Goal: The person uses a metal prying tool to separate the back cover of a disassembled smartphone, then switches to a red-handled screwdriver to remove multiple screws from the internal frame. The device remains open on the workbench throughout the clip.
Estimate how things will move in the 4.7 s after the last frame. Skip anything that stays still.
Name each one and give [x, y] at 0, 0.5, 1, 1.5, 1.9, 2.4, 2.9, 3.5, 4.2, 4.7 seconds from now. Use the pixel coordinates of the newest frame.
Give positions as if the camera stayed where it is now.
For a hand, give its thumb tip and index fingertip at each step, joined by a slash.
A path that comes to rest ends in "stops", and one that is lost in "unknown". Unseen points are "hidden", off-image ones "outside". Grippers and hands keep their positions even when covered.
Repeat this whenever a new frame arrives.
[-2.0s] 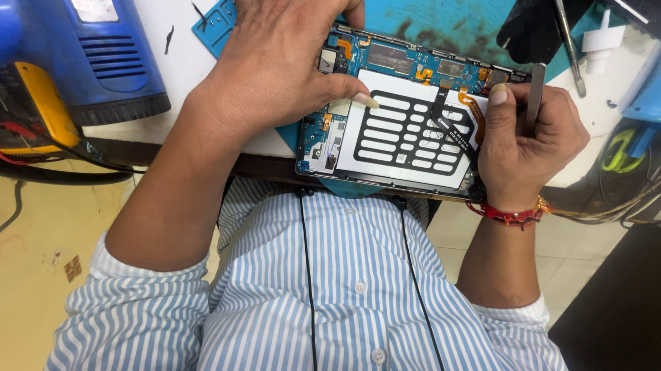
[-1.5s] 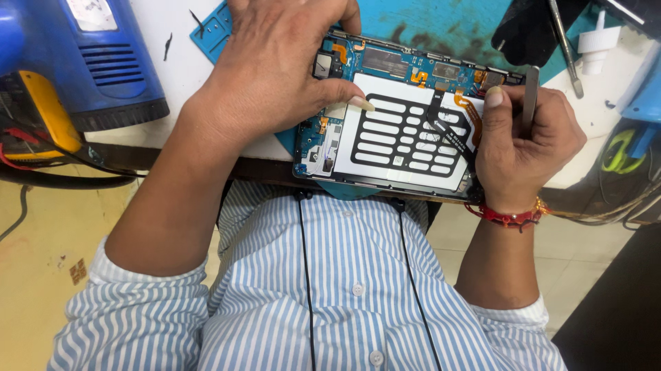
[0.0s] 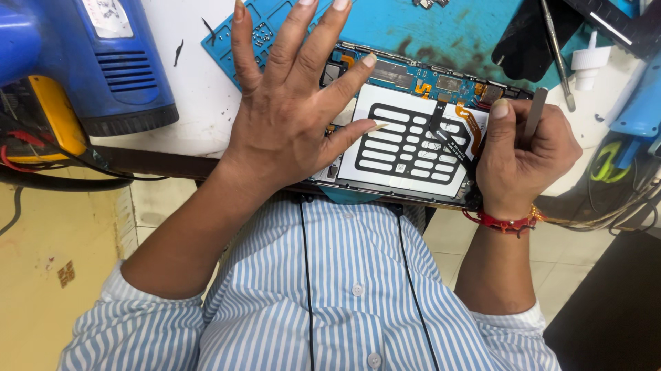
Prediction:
metal tweezers: [533, 117] [535, 115] [593, 122] hidden hidden hidden hidden [581, 189] [456, 161] [488, 103]
black plastic inner frame: hidden hidden hidden outside [611, 38] [602, 97] [546, 157] [426, 144] [433, 151] [421, 144]
left hand: [366, 129]/[362, 71] [370, 121]/[357, 69] [324, 136]/[288, 64] [322, 124]/[293, 77] [321, 117]/[293, 71] [348, 234]/[336, 30] [358, 273]/[364, 54] [339, 219]/[390, 79] [353, 217]/[412, 83] [345, 216]/[392, 70]
right hand: [504, 103]/[501, 116] [508, 101]/[504, 116] [570, 112]/[573, 108] [631, 22]/[642, 11] outside [641, 42]/[603, 21] [526, 103]/[515, 70] [532, 179]/[537, 168] [454, 170]/[476, 140] [436, 141]/[462, 112]

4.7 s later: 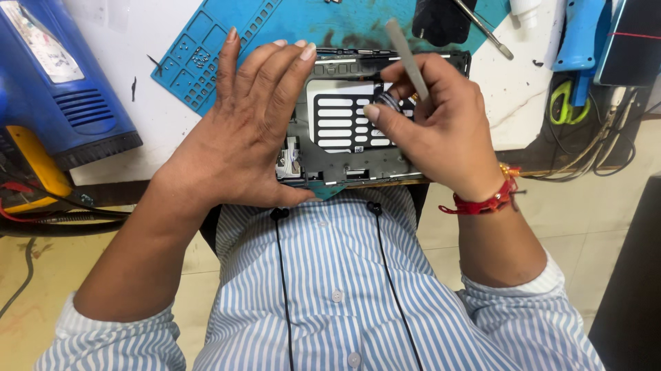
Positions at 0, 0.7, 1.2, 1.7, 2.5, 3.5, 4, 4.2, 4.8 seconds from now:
metal tweezers: [410, 66] [532, 111] [494, 121] [492, 125] [503, 118] [552, 106] [527, 122] [515, 130] [485, 150]
black plastic inner frame: [362, 118] [365, 117] [368, 108] [368, 107] [369, 107] [407, 110] [431, 95] [331, 71] [362, 93]
left hand: [312, 204]/[306, 53] [298, 209]/[256, 97] [293, 190]/[274, 128] [300, 187]/[273, 124] [319, 181]/[295, 111] [298, 186]/[238, 84] [315, 132]/[345, 124] [257, 83]/[285, 73] [345, 259]/[336, 191]
right hand: [374, 112]/[391, 80] [485, 111]/[496, 103] [450, 132]/[468, 121] [449, 131]/[466, 124] [454, 131]/[470, 122] [515, 133]/[513, 127] [560, 65]/[556, 48] [559, 67]/[545, 35] [439, 164]/[430, 155]

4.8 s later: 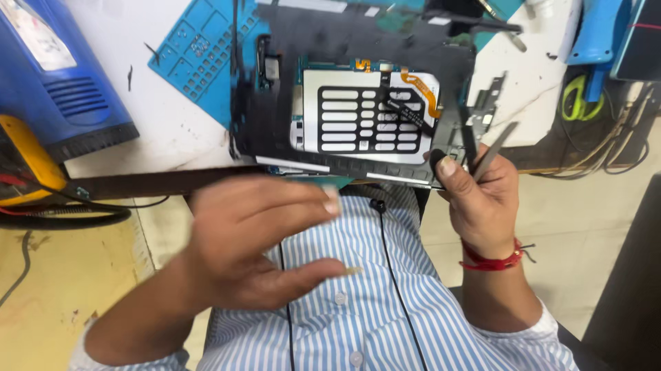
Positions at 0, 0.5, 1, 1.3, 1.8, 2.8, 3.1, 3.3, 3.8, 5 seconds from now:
metal tweezers: [493, 151] [458, 172] [433, 143] [420, 128] [380, 139] [539, 148] [528, 57] [494, 23] [483, 25] [478, 107]
black plastic inner frame: [367, 93] [329, 135] [344, 114] [403, 108] [383, 106] [358, 110] [358, 105] [357, 103] [363, 103] [364, 81]
left hand: [348, 265]/[339, 195] [329, 231]/[319, 65] [342, 217]/[359, 51] [367, 211]/[417, 38] [363, 187]/[412, 22] [353, 196]/[393, 39] [379, 188]/[379, 43] [384, 180]/[378, 42] [381, 174]/[386, 37] [289, 160]/[263, 134]
right hand: [445, 166]/[436, 156] [472, 182]/[433, 169] [436, 188]/[445, 166] [417, 157]/[432, 148] [400, 173]/[406, 166] [544, 170]/[541, 139] [502, 73]/[512, 77] [473, 37]/[502, 43] [483, 37]/[502, 37] [467, 126]/[482, 106]

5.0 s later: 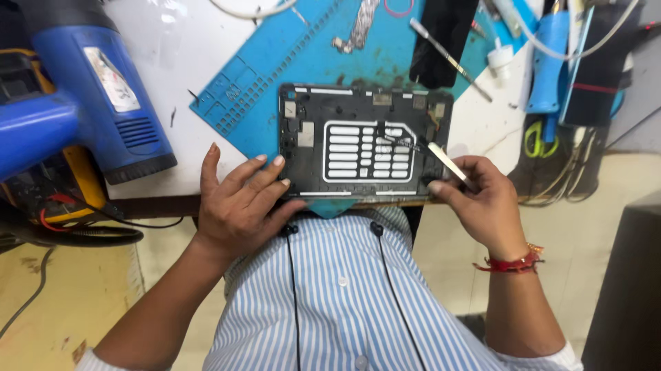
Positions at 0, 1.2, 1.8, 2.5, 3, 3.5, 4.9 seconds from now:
metal tweezers: [451, 167] [382, 84] [475, 52] [474, 83] stops
red-handled screwdriver: hidden outside outside outside outside hidden [413, 91]
left hand: [303, 204]/[284, 182] [367, 163]/[345, 97] [374, 163]/[355, 96] [383, 187]/[370, 124] stops
right hand: [443, 182]/[454, 167] [379, 96]/[409, 89] [478, 68]/[489, 58] [505, 44]/[506, 31] outside outside [411, 85]/[430, 71]

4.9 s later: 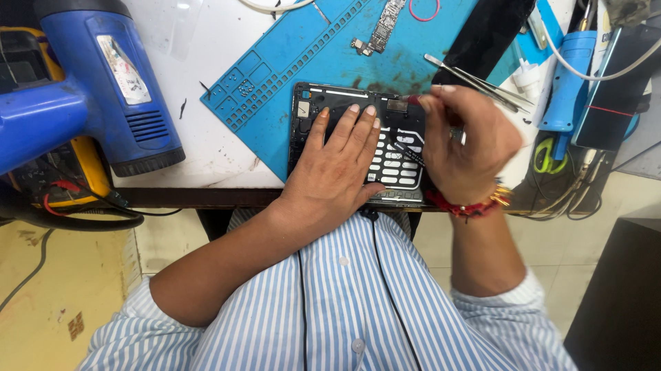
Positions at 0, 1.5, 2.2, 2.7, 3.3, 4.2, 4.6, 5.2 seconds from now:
red-handled screwdriver: [429, 101] [419, 73] [288, 80] [309, 99] [335, 112] [308, 76] hidden hidden
left hand: [385, 188]/[375, 122] [384, 190]/[377, 125] [261, 145]/[244, 127] [269, 129]/[249, 108] [292, 132]/[287, 123] [304, 135]/[288, 110] stops
right hand: [427, 92]/[448, 80] [397, 79]/[419, 69] [288, 87]/[299, 55] [313, 101]/[331, 74] [334, 120]/[357, 87] [290, 79]/[302, 63] [295, 83]/[323, 71] [308, 98]/[283, 87]

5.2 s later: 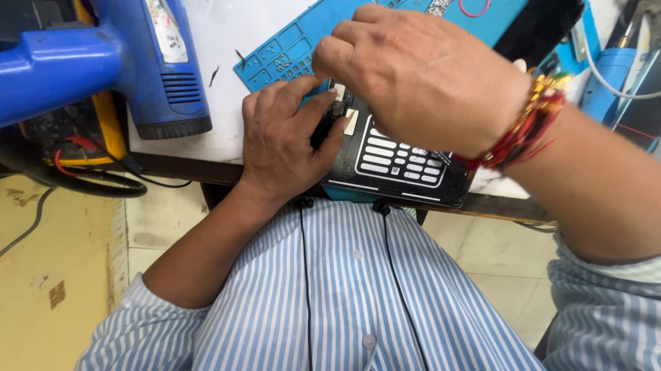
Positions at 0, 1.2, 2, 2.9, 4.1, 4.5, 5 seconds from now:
red-handled screwdriver: hidden hidden hidden [352, 22] [394, 95] [396, 108] [519, 92]
left hand: [342, 124]/[331, 92] [351, 122]/[337, 90] [377, 133]/[354, 110] [392, 138]/[380, 113] [336, 111]/[332, 103] [343, 116]/[341, 106] [368, 148]/[347, 89]
right hand: [368, 79]/[345, 64] [344, 56]/[379, 53] [347, 68]/[363, 52] [349, 25]/outside [389, 101]/[422, 72] [387, 114]/[419, 86] [510, 97]/[552, 73]

